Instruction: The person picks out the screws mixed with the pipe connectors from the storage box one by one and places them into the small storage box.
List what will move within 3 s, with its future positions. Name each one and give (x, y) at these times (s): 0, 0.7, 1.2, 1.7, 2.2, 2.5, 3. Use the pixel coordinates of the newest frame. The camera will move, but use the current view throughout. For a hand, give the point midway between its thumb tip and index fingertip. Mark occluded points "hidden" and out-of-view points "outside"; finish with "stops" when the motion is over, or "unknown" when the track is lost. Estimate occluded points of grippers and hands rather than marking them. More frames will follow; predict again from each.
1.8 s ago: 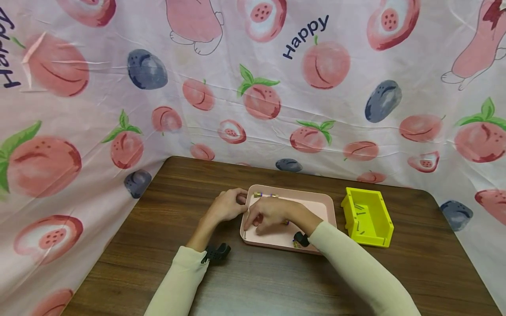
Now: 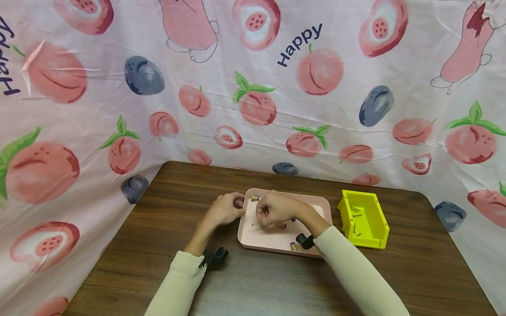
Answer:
small silver screw: (255, 225) (276, 212) (295, 208) (311, 208) (335, 205) (355, 216) hidden
right hand: (254, 221) (274, 211) (293, 209) (307, 211) (332, 207) (347, 205) (358, 207)

